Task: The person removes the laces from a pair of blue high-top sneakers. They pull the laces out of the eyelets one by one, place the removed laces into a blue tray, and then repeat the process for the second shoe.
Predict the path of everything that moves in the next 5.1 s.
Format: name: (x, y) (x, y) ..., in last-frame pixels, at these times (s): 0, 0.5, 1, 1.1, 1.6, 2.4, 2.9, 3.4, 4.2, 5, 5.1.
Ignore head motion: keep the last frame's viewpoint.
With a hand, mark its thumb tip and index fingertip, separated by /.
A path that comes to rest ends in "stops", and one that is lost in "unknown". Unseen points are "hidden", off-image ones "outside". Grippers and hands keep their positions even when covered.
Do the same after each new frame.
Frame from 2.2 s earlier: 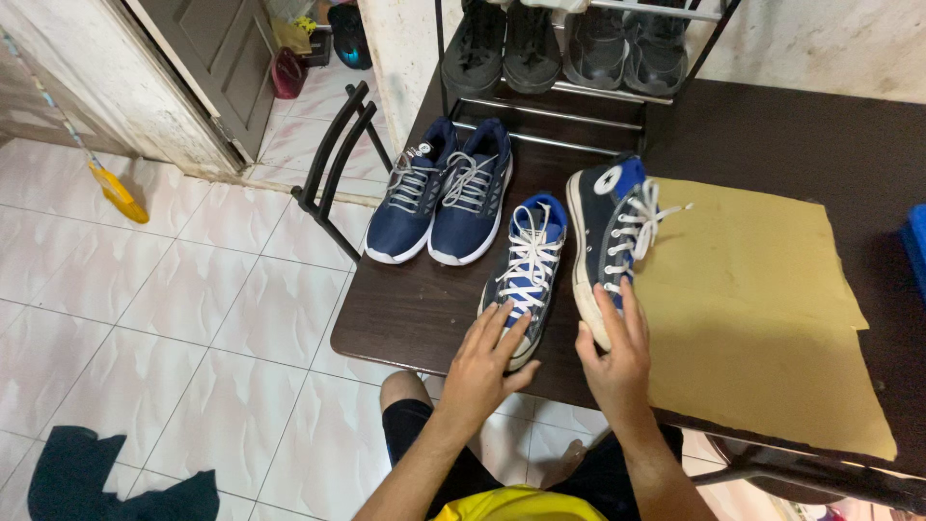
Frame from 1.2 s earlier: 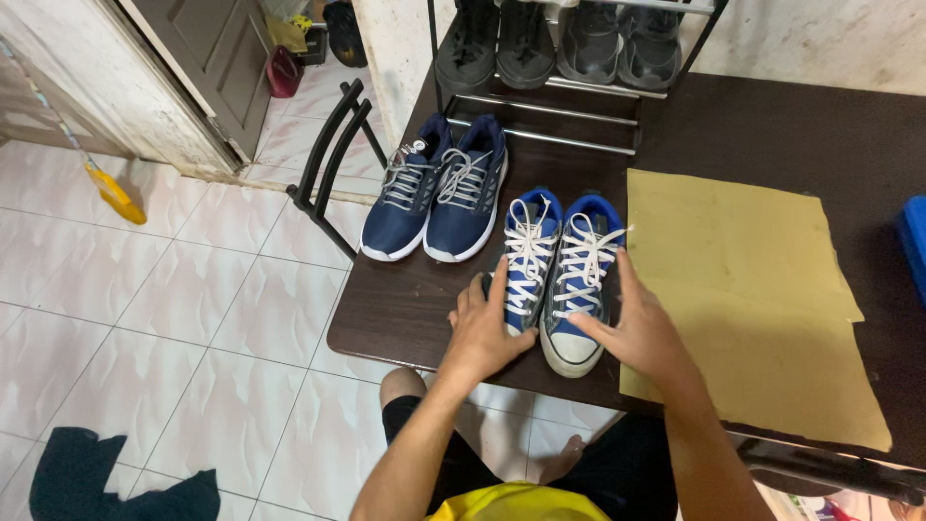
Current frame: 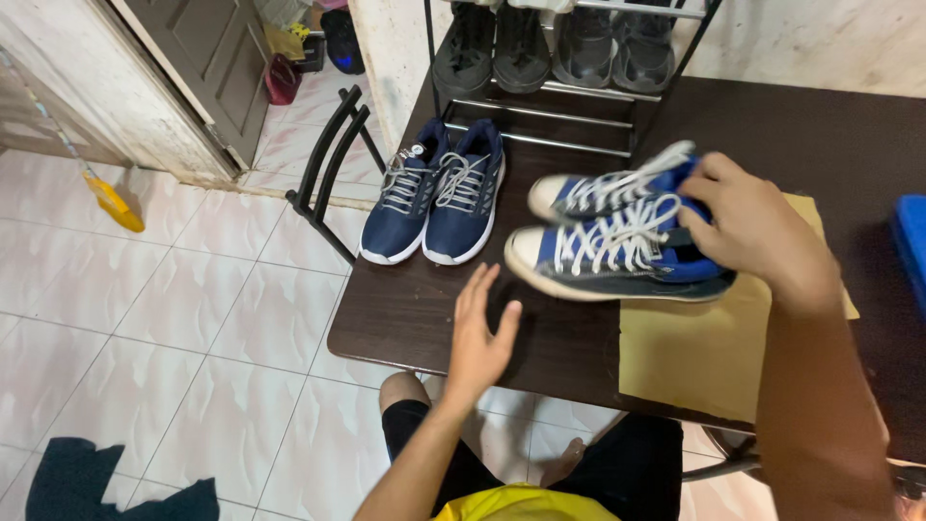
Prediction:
blue high-top sneaker: (615, 190) (608, 280) (616, 296) (616, 297) (680, 228) (696, 276) (717, 285) (707, 277) (583, 252) stops
blue high-top sneaker: (622, 258) (548, 279) (550, 284) (551, 288) (607, 276) (761, 276) (766, 293) (777, 294) (775, 285) (767, 295) (766, 292)
white shoelace: (615, 240) (554, 253) (555, 246) (556, 236) (573, 261) (759, 266) (769, 283) (780, 281) (778, 275) (771, 282) (770, 277)
left hand: (516, 305)/(493, 267) (564, 305)/(520, 263) (596, 315)/(619, 323) (594, 309)/(605, 313) (643, 246)/(641, 214) (764, 202)/(732, 197) (758, 215)/(735, 203) (744, 304)/(689, 217) (610, 260)/(560, 192) (780, 298)/(747, 238) (774, 290)/(743, 233)
right hand: (679, 209)/(680, 193) (601, 287)/(599, 297) (663, 330)/(656, 294) (665, 326)/(662, 282) (715, 307)/(724, 261) (763, 302)/(795, 263) (771, 312)/(795, 290) (757, 311)/(828, 263) (743, 315)/(828, 259) (812, 247)/(808, 224) (804, 237)/(806, 236)

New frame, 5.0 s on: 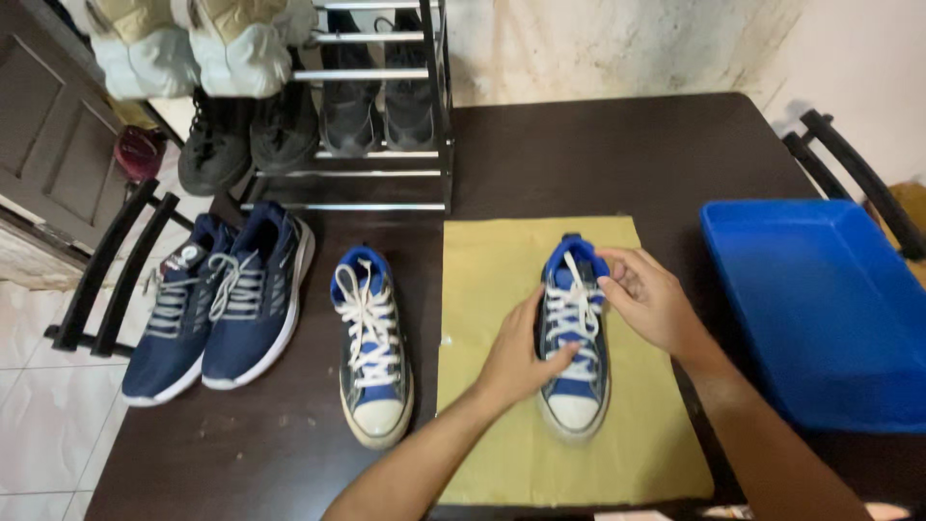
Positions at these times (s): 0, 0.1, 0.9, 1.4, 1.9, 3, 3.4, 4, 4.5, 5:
blue high-top sneaker: (574, 337) (573, 334) (565, 320) (562, 318) (563, 321) (557, 324) (561, 324) (550, 323) (553, 321) (527, 327)
white shoelace: (574, 324) (575, 317) (567, 298) (561, 298) (562, 300) (550, 320) (550, 308) (544, 304) (547, 305) (530, 307)
left hand: (575, 347)/(540, 283) (570, 338)/(536, 277) (562, 340)/(528, 277) (555, 335)/(528, 283) (547, 331)/(527, 284) (546, 333)/(513, 273) (535, 298)/(527, 271) (453, 233)/(452, 223) (552, 325)/(518, 333) (502, 322)/(501, 323)
right hand: (599, 285)/(597, 258) (592, 275)/(597, 271) (615, 256)/(608, 264) (569, 316)/(588, 309) (581, 286)/(587, 293) (595, 260)/(578, 257) (559, 297)/(564, 291) (605, 261)/(602, 271) (611, 270)/(607, 276) (702, 212)/(697, 217)

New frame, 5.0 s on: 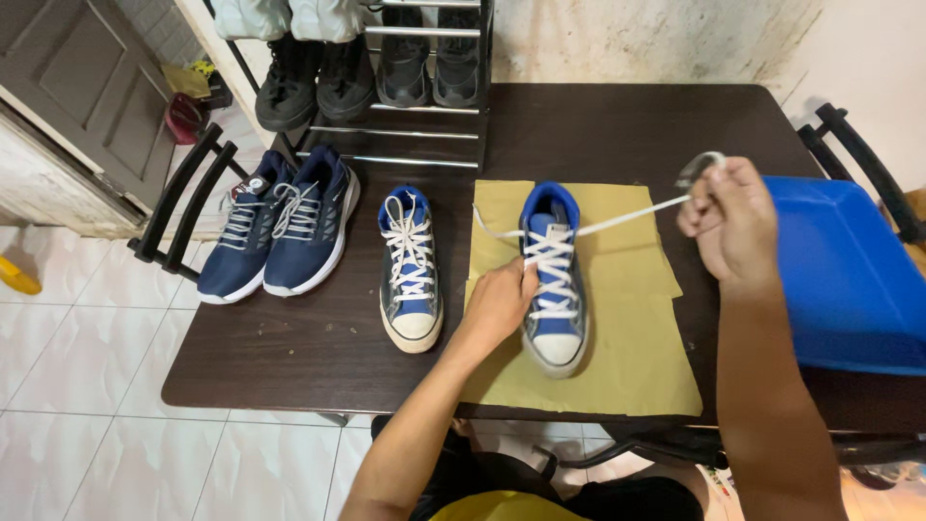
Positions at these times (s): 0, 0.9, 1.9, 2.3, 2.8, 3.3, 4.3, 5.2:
blue high-top sneaker: (551, 279) (536, 302) stops
white shoelace: (556, 260) (536, 288) (537, 281) (532, 279) (540, 303) (541, 283) (536, 300) (532, 302)
left hand: (532, 266)/(529, 271) (528, 277)/(505, 273) (530, 239)/(529, 223) (463, 233)/(459, 233) (560, 253)/(560, 246) (479, 180)/(475, 171) (513, 256)/(522, 265) (514, 257)/(513, 272)
right hand: (716, 176)/(712, 180) (584, 264)/(579, 248) (572, 258)/(564, 246) (574, 259)/(566, 249) (580, 255)/(576, 251) (585, 257)/(578, 253) (527, 260)/(530, 256) (519, 260)/(522, 252)

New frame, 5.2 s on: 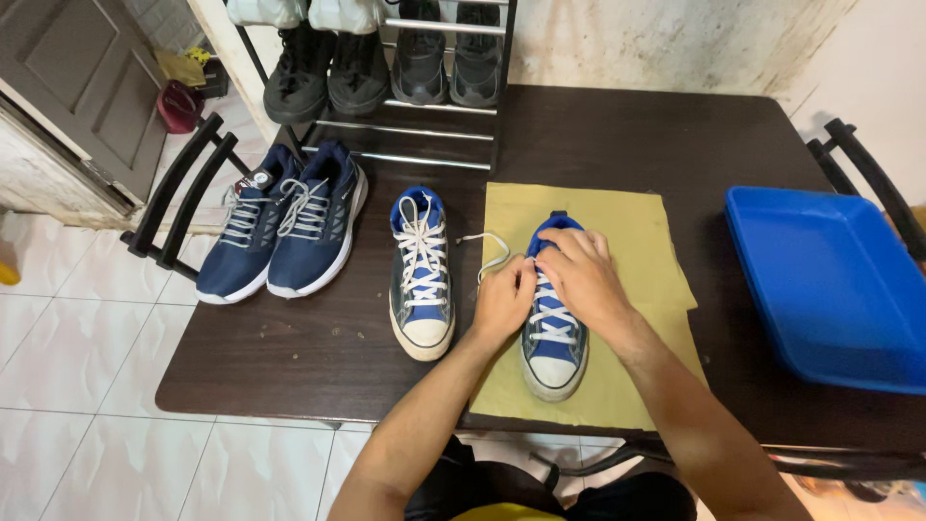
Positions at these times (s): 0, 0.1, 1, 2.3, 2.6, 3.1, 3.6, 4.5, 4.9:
left hand: (530, 261)/(527, 275) (532, 261)/(527, 277) (554, 269)/(548, 258) (574, 278)/(579, 267) (518, 270)/(518, 259) (518, 272)/(501, 270) (534, 266)/(532, 282) stops
right hand: (538, 264)/(541, 256) (550, 257)/(552, 253) (601, 275)/(589, 258) (601, 270)/(593, 265) (600, 268)/(590, 265) (593, 271)/(587, 262) (546, 288)/(542, 269) (546, 281)/(542, 267) (660, 246)/(659, 245)

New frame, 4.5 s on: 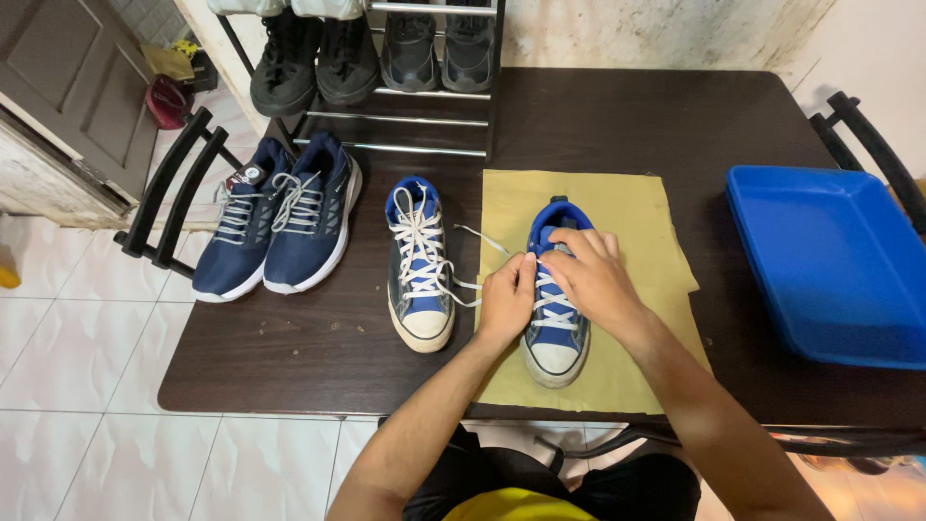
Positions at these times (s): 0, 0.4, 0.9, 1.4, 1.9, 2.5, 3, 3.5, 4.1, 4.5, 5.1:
blue high-top sneaker: (556, 294) (557, 293) (561, 296) (560, 291) (568, 281) stops
white shoelace: (551, 301) (559, 288) (561, 300) (566, 307) (564, 287) (571, 298) (555, 282) (565, 292) stops
left hand: (531, 256)/(531, 273) (530, 256)/(529, 277) (540, 259)/(522, 274) (577, 284)/(574, 267) (506, 272)/(495, 254) (587, 269)/(587, 255) (466, 256)/(454, 241) (561, 260)/(530, 269) (544, 238)/(544, 261) (544, 237)/(544, 258) (546, 239)/(550, 252)
right hand: (546, 271)/(542, 256) (663, 232)/(661, 231) (656, 244)/(659, 236) (588, 255)/(590, 272) (597, 246)/(592, 262) (600, 244)/(596, 263) (600, 244)/(597, 265) (598, 246)/(593, 265) (572, 264)/(581, 250) (583, 257)/(585, 255) (589, 262)/(589, 242)

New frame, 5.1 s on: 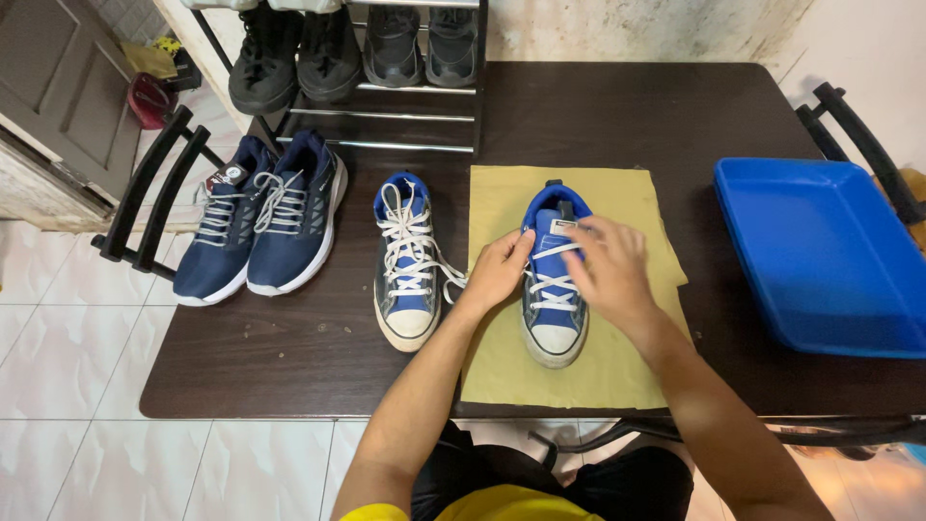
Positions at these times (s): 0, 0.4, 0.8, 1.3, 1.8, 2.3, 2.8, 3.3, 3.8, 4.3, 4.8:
white shoelace: (553, 282) (558, 282) (556, 284) (556, 283) (555, 290) (561, 299) (547, 290) (560, 296) (532, 289) (561, 298) (526, 289)
left hand: (530, 234)/(535, 247) (530, 235)/(535, 244) (530, 235)/(532, 250) (531, 235)/(533, 244) (532, 236)/(521, 256) (578, 283)/(573, 268) (493, 289)/(483, 277) (573, 284)/(568, 269) (435, 275)/(432, 267) (574, 280)/(567, 262) (406, 260)/(399, 248)
right hand: (574, 257)/(573, 236) (635, 233)/(637, 228) (624, 234)/(629, 211) (593, 242)/(595, 237) (661, 219)/(670, 212) (579, 247)/(575, 269) (584, 245)/(573, 267) stops

